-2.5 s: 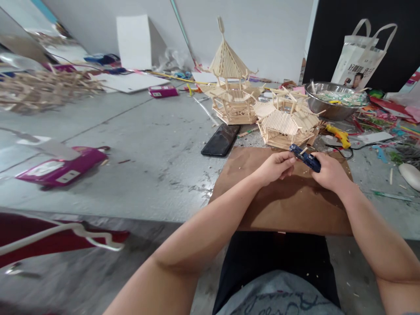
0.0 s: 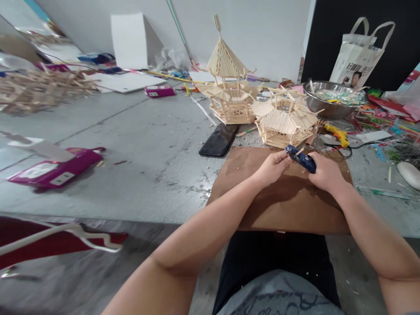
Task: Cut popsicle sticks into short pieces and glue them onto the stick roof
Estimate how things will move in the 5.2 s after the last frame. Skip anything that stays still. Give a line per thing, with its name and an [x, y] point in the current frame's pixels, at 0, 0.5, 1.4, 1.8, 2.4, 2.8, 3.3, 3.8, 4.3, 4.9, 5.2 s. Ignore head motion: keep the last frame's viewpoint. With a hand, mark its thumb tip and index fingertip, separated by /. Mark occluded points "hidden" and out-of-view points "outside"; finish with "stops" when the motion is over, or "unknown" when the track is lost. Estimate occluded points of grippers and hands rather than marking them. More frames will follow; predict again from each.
blue ratchet cutter: [302, 159] [301, 159] [301, 160] [300, 158] [302, 159] [301, 159] [302, 157] [302, 164] [300, 168] stops
thin wooden stick: [294, 155] [294, 154] [294, 156] [293, 153] [295, 156] [295, 156] [296, 155] [289, 146] [298, 158] [296, 160] [296, 162]
left hand: [297, 158]/[292, 166] [299, 159]/[298, 162] [297, 159]/[292, 167] [297, 156]/[296, 156] [297, 158]/[289, 164] [297, 159]/[290, 164] [299, 157]/[292, 164] [288, 148]/[285, 159] [294, 159]/[294, 167] [296, 164]/[293, 169] [295, 165]/[290, 170]
right hand: [310, 171]/[306, 163] [309, 172]/[306, 163] [309, 173]/[305, 164] [308, 170]/[306, 161] [308, 172]/[303, 160] [309, 172]/[306, 164] [308, 169]/[302, 155] [303, 172]/[304, 154] [301, 161]/[296, 150] [300, 162]/[297, 162] [299, 164]/[299, 165]

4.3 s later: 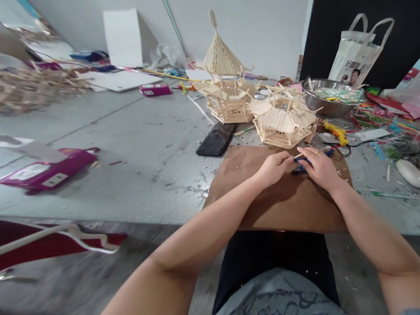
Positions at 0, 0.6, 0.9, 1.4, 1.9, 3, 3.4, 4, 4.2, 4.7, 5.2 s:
thin wooden stick: [297, 157] [295, 159] [295, 161] [295, 163] [291, 159] [287, 155] [289, 157] [288, 157] [288, 157] hidden hidden
left hand: [293, 158]/[293, 166] [295, 163]/[292, 168] [294, 165]/[289, 169] [294, 166]/[288, 170] [295, 162]/[293, 163] [294, 158]/[290, 164] [295, 161]/[293, 164] [295, 160]/[293, 163] [295, 159]/[294, 163] [280, 160]/[282, 162] [297, 164]/[294, 170]
right hand: [300, 160]/[295, 149] [299, 161]/[296, 161] [298, 163]/[298, 164] [299, 162]/[301, 168] [299, 162]/[292, 161] [315, 146]/[313, 146] [299, 159]/[300, 161] [294, 163]/[299, 162] [293, 162]/[299, 162] [296, 161]/[299, 162] [297, 163]/[297, 159]

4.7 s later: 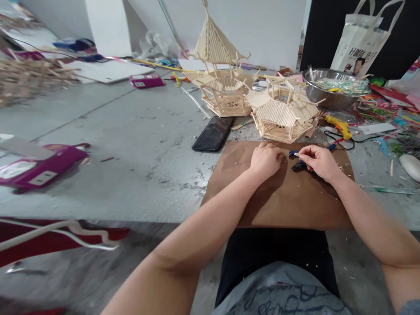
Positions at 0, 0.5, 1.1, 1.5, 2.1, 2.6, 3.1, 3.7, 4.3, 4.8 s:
blue ratchet cutter: [300, 164] [300, 164] [300, 164] [300, 164] [300, 164] [300, 164] [300, 164] [300, 164] [300, 164] [309, 160]
short wooden stick piece: [297, 154] [297, 157] [298, 155] [299, 156] [298, 152] [300, 154] [297, 154] [295, 153] [294, 151] [288, 145]
left hand: [280, 155]/[282, 157] [298, 160]/[295, 166] [299, 159]/[298, 166] [299, 159]/[297, 168] [300, 157]/[295, 166] [300, 156]/[297, 166] [301, 158]/[298, 164] [300, 157]/[296, 164] [298, 155]/[295, 159] [291, 149]/[289, 154]
right hand: [297, 157]/[299, 157] [298, 158]/[297, 154] [296, 156]/[299, 158] [297, 157]/[299, 159] [295, 163]/[294, 150] [297, 161]/[294, 151] [296, 162]/[291, 151] [295, 162]/[295, 155] [301, 161]/[301, 150] [317, 172]/[321, 167]

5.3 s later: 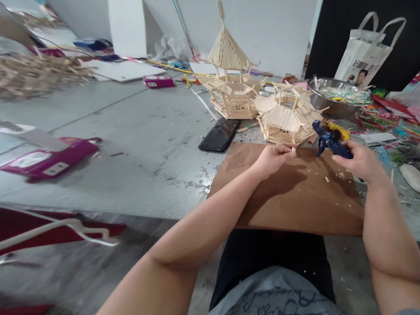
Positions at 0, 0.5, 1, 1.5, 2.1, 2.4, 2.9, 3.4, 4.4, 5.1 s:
blue ratchet cutter: [330, 141] [333, 135] [336, 142] [308, 156] [306, 158] stops
short wooden stick piece: [293, 150] [300, 161] [298, 161] [292, 155] hidden hidden hidden hidden hidden hidden
left hand: [298, 155]/[293, 159] [306, 168]/[300, 173] [303, 166]/[299, 171] [293, 159]/[291, 165] [290, 162]/[292, 166] [292, 162]/[291, 165] [291, 162]/[292, 165] [292, 161]/[291, 163] stops
right hand: [332, 158]/[337, 153] [329, 155]/[330, 151] [320, 162]/[315, 153] [319, 169]/[312, 151] [319, 170]/[313, 158] [318, 170]/[314, 159] [317, 170]/[315, 160] [317, 171]/[316, 163] [313, 170]/[313, 162] [313, 170]/[314, 166]

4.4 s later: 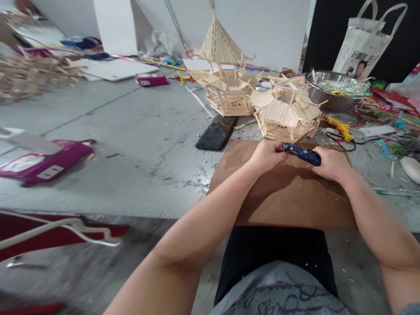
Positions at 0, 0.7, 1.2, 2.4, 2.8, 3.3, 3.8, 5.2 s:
blue ratchet cutter: [303, 154] [303, 154] [302, 154] [301, 152] [304, 152] [303, 153] [303, 154] [312, 144]
right hand: [312, 165]/[312, 157] [313, 166]/[314, 161] [311, 166]/[312, 160] [309, 164]/[311, 159] [311, 165]/[312, 154] [313, 165]/[312, 155] [313, 165]/[312, 156] [317, 157]/[318, 147]

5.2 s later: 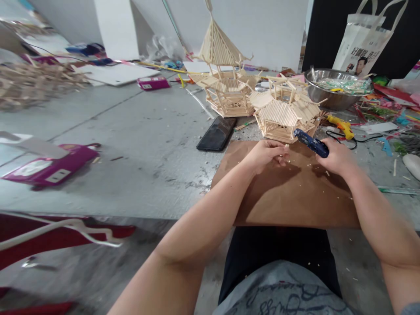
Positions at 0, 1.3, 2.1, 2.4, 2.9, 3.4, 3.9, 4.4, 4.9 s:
blue ratchet cutter: [312, 143] [313, 142] [321, 136] [322, 134] [318, 138] [316, 140] [313, 141] stops
short wooden stick piece: [287, 147] [291, 166] stops
left hand: [290, 150]/[288, 155] [279, 158]/[288, 154] [275, 151]/[281, 150] [268, 151]/[271, 151] [279, 159]/[279, 160] [285, 167]/[289, 168] [291, 167]/[287, 167] stops
right hand: [317, 156]/[318, 146] [317, 155]/[318, 146] [322, 149]/[324, 145] [323, 148]/[325, 143] [319, 151]/[321, 145] [318, 153]/[319, 146] stops

